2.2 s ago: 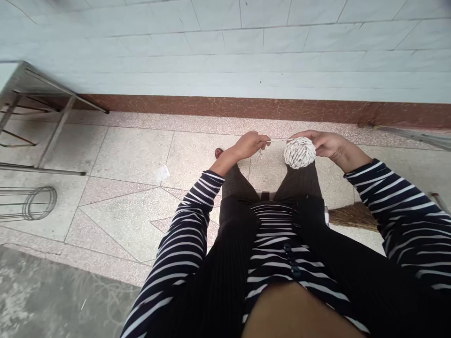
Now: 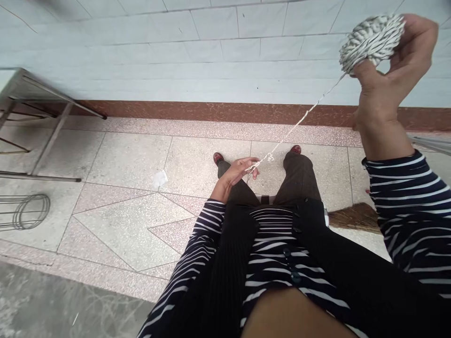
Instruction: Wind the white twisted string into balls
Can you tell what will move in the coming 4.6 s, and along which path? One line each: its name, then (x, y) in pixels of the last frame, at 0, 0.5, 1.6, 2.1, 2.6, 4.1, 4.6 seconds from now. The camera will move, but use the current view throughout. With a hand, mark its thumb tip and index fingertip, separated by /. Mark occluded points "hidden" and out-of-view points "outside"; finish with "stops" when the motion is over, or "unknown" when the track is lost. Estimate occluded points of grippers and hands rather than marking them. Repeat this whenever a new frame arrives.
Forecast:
ball of white twisted string: (371, 42) hidden (361, 26) (364, 20) (393, 6) (292, 115) (288, 144)
left hand: (255, 162)/(258, 165) (237, 150)/(236, 154) (269, 160)/(268, 168) (267, 163)/(268, 159) (249, 164)/(253, 165) (266, 149)/(265, 159) (273, 140)/(270, 148)

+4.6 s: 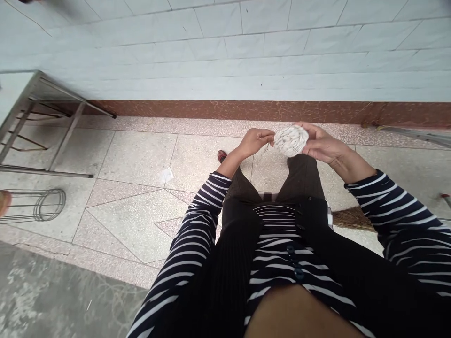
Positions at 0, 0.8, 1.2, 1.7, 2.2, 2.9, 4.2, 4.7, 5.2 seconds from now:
ball of white twisted string: (290, 141) (311, 91) (309, 92) (308, 84) (281, 165) (321, 117) (318, 99) (282, 164) (309, 106)
left hand: (276, 137)/(272, 145) (279, 149)/(278, 153) (268, 150)/(269, 152) (289, 139)/(286, 149) (278, 140)/(271, 150) (276, 156)/(272, 165) (270, 160)/(270, 166) (273, 142)/(268, 153) (279, 153)/(275, 163)
right hand: (295, 149)/(290, 130) (304, 103)/(325, 79) (303, 105)/(318, 83) (298, 102)/(317, 74) (285, 164)/(285, 152) (317, 125)/(330, 115) (315, 107)/(337, 92) (284, 168)/(285, 153) (302, 116)/(313, 98)

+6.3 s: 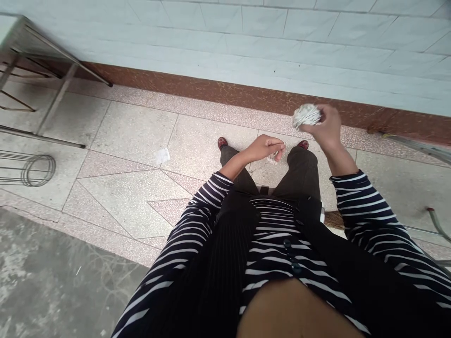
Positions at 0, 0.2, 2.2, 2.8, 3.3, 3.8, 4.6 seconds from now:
ball of white twisted string: (306, 116) (289, 149) (331, 134) (339, 135) (367, 124) (420, 93) (325, 100)
left hand: (288, 148)/(281, 158) (284, 148)/(277, 157) (272, 142)/(277, 134) (274, 136)/(274, 143) (264, 142)/(263, 148) (253, 145)/(254, 151) (296, 111)/(296, 120)
right hand: (293, 133)/(299, 116) (288, 154)/(285, 145) (329, 134)/(312, 120) (346, 137)/(332, 121) (383, 119)/(360, 106) (439, 99)/(395, 70) (338, 112)/(325, 74)

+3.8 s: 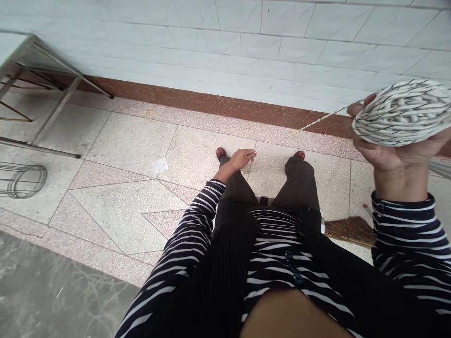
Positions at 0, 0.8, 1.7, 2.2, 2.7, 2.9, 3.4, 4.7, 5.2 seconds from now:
ball of white twisted string: (403, 113) (320, 116) (287, 151) (303, 165) (337, 135) (357, 117) (287, 176) (338, 163) (321, 133)
left hand: (252, 155)/(253, 161) (293, 124)/(293, 132) (282, 152)/(276, 157) (281, 150)/(276, 160) (266, 162)/(262, 170) (272, 162)/(267, 170) (280, 155)/(277, 161) (263, 148)/(262, 154) (288, 140)/(286, 151)
right hand: (420, 119)/(380, 93) (332, 127)/(319, 94) (286, 161)/(284, 147) (306, 172)/(297, 155) (335, 147)/(339, 131) (345, 126)/(363, 107) (291, 181)/(279, 165) (347, 158)/(325, 146) (324, 143)/(312, 119)

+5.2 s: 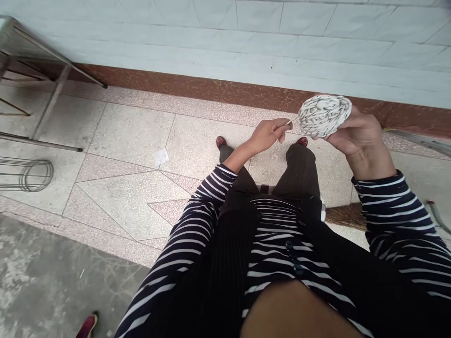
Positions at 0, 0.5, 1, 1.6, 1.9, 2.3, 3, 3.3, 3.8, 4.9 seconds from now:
ball of white twisted string: (324, 115) hidden hidden (323, 106) (280, 157) (310, 140) (287, 160) (316, 131) (288, 153) (322, 141)
left hand: (289, 126)/(287, 137) (265, 146)/(263, 152) (254, 149)/(259, 145) (276, 163)/(268, 172) (274, 134)/(266, 145) (276, 154)/(270, 162) (276, 146)/(269, 155) (273, 149)/(269, 158) (277, 155)/(276, 159) (271, 160)/(270, 160)

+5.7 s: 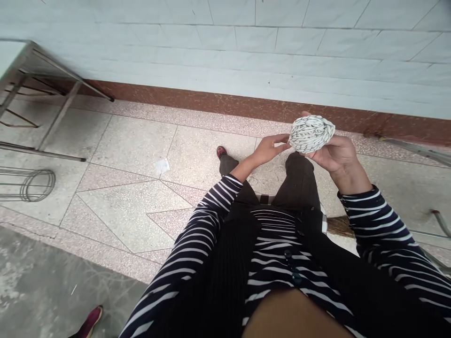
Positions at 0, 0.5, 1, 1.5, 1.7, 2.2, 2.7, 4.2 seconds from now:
ball of white twisted string: (311, 134) (358, 109) (293, 138) (278, 155) (280, 158) (310, 128) (284, 156) (299, 148)
left hand: (291, 146)/(293, 140) (271, 157)/(268, 166) (280, 149)/(279, 156) (274, 147)/(273, 151) (276, 139)/(277, 142) (272, 149)/(270, 159) (274, 152)/(270, 158) (279, 157)/(283, 148)
right hand: (312, 138)/(298, 120) (357, 118)/(368, 87) (289, 148)/(289, 122) (275, 160)/(274, 145) (284, 168)/(275, 148) (310, 134)/(306, 119) (284, 164)/(283, 150) (300, 152)/(288, 129)

